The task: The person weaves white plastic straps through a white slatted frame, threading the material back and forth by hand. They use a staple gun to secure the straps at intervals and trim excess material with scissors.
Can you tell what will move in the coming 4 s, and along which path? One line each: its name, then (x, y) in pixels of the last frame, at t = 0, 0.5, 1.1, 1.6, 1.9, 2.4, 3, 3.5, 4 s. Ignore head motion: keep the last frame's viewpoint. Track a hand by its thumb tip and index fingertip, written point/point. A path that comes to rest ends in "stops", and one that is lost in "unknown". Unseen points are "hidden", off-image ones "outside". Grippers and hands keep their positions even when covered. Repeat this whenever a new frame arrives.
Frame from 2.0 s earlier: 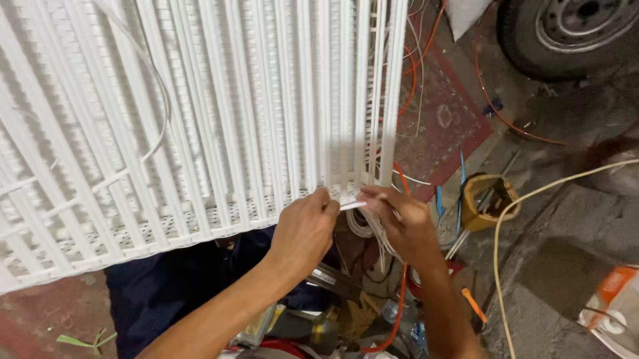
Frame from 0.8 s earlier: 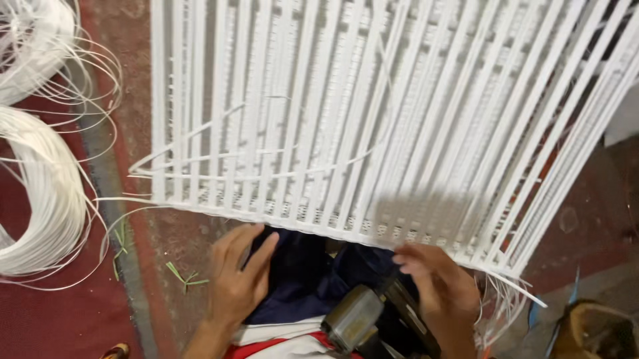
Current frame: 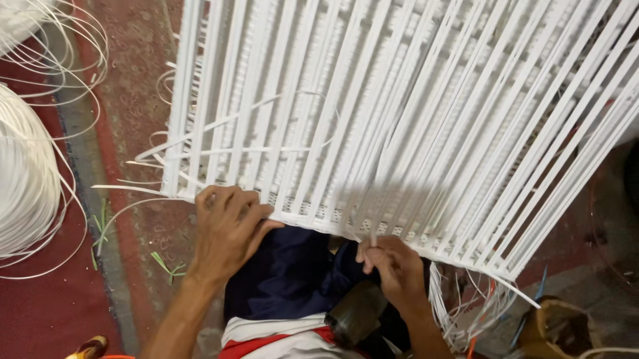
white plastic strap: (377, 209) (440, 159) (401, 173) (381, 197) (361, 199) (311, 213) (67, 214) (121, 242) (140, 232)
left hand: (283, 219)/(268, 212) (217, 230)/(221, 220) (210, 215)/(189, 185) (242, 229)/(224, 205) (217, 230)/(204, 201) (167, 220)/(169, 224) outside (162, 238)/(146, 229) (193, 229)/(194, 227)
right hand: (371, 249)/(366, 258) (426, 240)/(427, 239) (477, 169)/(537, 141) (251, 219)/(254, 217) (252, 209)/(256, 202) (238, 221)/(244, 203) (222, 237)/(210, 215) (221, 232)/(206, 205) (234, 234)/(227, 216)

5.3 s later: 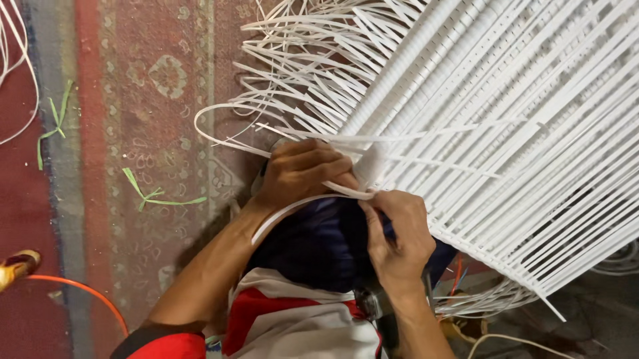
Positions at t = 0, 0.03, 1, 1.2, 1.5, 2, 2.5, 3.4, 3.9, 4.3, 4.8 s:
white plastic strap: (225, 143) (224, 141) (236, 118) (245, 81) (222, 122) (210, 142) (188, 175) (236, 162) (249, 201) (337, 232) (377, 185)
left hand: (353, 183)/(352, 172) (351, 182)/(351, 172) (305, 172)/(314, 155) (284, 192)/(292, 126) (316, 160)/outside (241, 167)/(208, 147) (316, 146)/(322, 163) (330, 158)/(328, 165) (317, 156)/(327, 148) (343, 251)/(350, 242) (372, 179)/(376, 175)
right hand: (363, 200)/(368, 193) (363, 200)/(369, 194) (387, 213)/(388, 198) (360, 200)/(371, 169) (475, 200)/(446, 189) (441, 193)/(422, 193) (444, 203)/(428, 200) (333, 171)/(329, 160) (342, 184)/(346, 154) (399, 189)/(421, 175) (426, 137)/(415, 134)

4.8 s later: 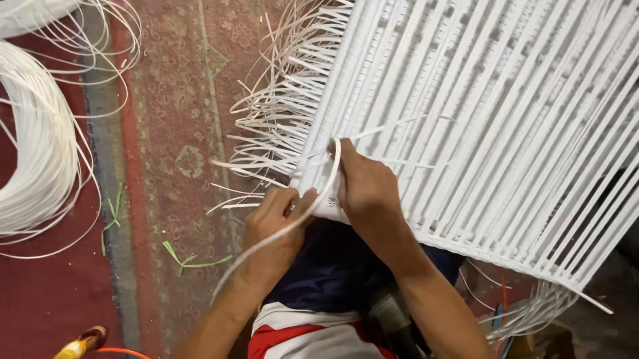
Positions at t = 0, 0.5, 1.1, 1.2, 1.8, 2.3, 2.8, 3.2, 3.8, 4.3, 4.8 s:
white plastic strap: (315, 204) (347, 178) (350, 137) (340, 113) (338, 115) (361, 129) (373, 126) (404, 149) (440, 152) (472, 192) (498, 218)
left hand: (309, 201)/(312, 197) (308, 202)/(311, 200) (340, 210)/(339, 213) (335, 208)/(338, 209) (356, 220)/(359, 220) (374, 224)/(372, 228) (391, 229)/(394, 231) (412, 234)/(416, 237) (430, 247)/(433, 245) (448, 256)/(450, 254) (461, 264)/(467, 259)
right hand: (339, 157)/(337, 158) (352, 210)/(355, 192) (367, 195)/(368, 191) (352, 173)/(358, 170) (374, 185)/(377, 170) (398, 192)/(400, 176) (423, 197)/(424, 189) (447, 205)/(443, 195) (463, 214)/(465, 201) (482, 224)/(483, 210) (502, 232)/(502, 219)

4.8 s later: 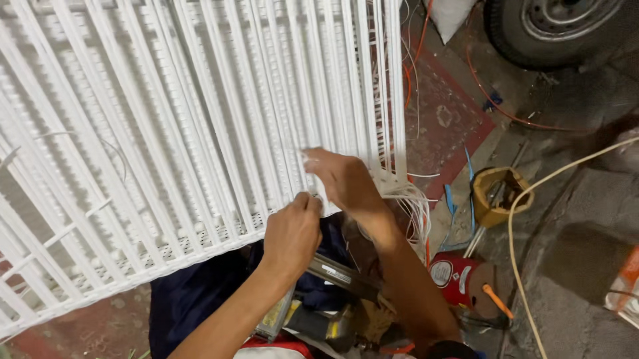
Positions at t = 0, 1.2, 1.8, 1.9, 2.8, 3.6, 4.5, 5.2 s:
white plastic strap: (303, 160) (373, 176) (395, 195) (402, 194) stops
white plastic strap: (60, 234) (60, 234) (60, 234) (60, 234) (60, 234) outside (31, 164) outside
left hand: (311, 220)/(314, 211) (361, 202)/(361, 196) (307, 242)/(321, 224) (296, 236)/(304, 218) outside outside (39, 344)/outside (28, 344)/outside
right hand: (316, 170)/(311, 156) (362, 152)/(359, 155) (413, 198)/(420, 181) (373, 216)/(378, 198) (201, 270)/(187, 266) (22, 354)/(10, 349) (71, 303)/(75, 300) outside

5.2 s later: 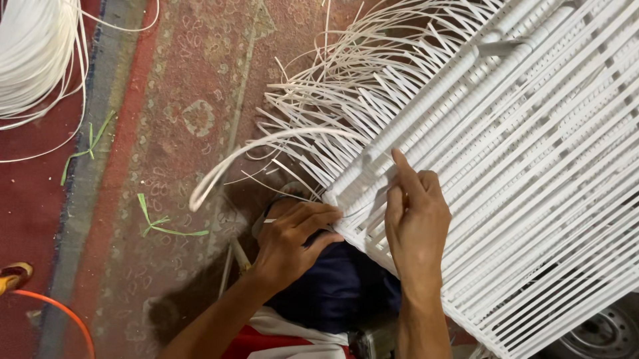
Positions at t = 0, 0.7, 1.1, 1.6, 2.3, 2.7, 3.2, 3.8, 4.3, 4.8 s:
white plastic strap: (290, 135) (379, 201) (392, 205) (387, 213) (381, 226) (390, 206) (418, 184) (409, 179) (417, 182) (367, 179)
left hand: (344, 237)/(342, 218) (330, 231)/(323, 192) (311, 201)/(316, 204) (298, 142)/(294, 137) (340, 239)/(340, 213) (341, 237)/(345, 221) (359, 230)/(359, 231) (371, 240)/(373, 242) (390, 248)/(391, 250) (393, 260)/(402, 260)
right hand: (403, 185)/(398, 156) (392, 258)/(399, 236) (413, 274)/(421, 250) (417, 275)/(420, 254) (423, 286)/(416, 272) (407, 267)/(401, 278) (443, 222)/(426, 228) (426, 235)/(426, 221) (439, 239)/(437, 228) (439, 244)/(438, 234)

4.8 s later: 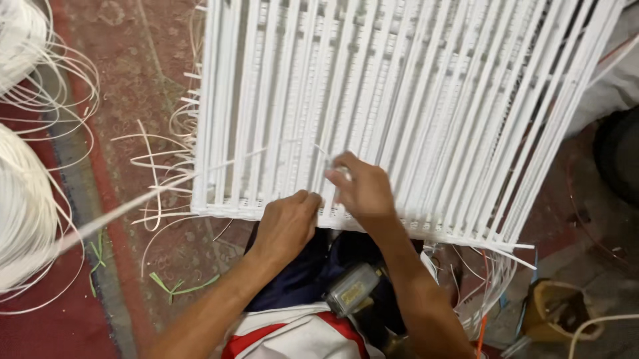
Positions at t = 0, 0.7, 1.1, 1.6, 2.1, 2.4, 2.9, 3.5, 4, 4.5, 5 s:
white slatted woven frame: (384, 115) (384, 115) (384, 115) (384, 115) (279, 112) (276, 111) (271, 115) stops
white plastic strap: (240, 160) (275, 175) (313, 180) (399, 200) (279, 242) (301, 189) (370, 165) (396, 192) (438, 209) (477, 271) (478, 299)
left hand: (306, 215)/(314, 211) (341, 226)/(346, 228) (353, 230)/(356, 234) (370, 237)/(383, 229) (321, 221)/(331, 216) (340, 229)/(358, 221) (354, 227)/(355, 228) (393, 237)/(391, 240) (417, 242)/(418, 241) (426, 253)/(431, 246) (421, 249)/(447, 240)
right hand: (330, 177)/(329, 168) (384, 223)/(388, 211) (397, 222)/(398, 207) (456, 242)/(463, 232) (388, 245)/(390, 231) (375, 244)/(386, 218) (395, 221)/(397, 202) (418, 229)/(418, 223) (440, 222)/(438, 214) (453, 258)/(454, 252) (459, 266)/(455, 261)

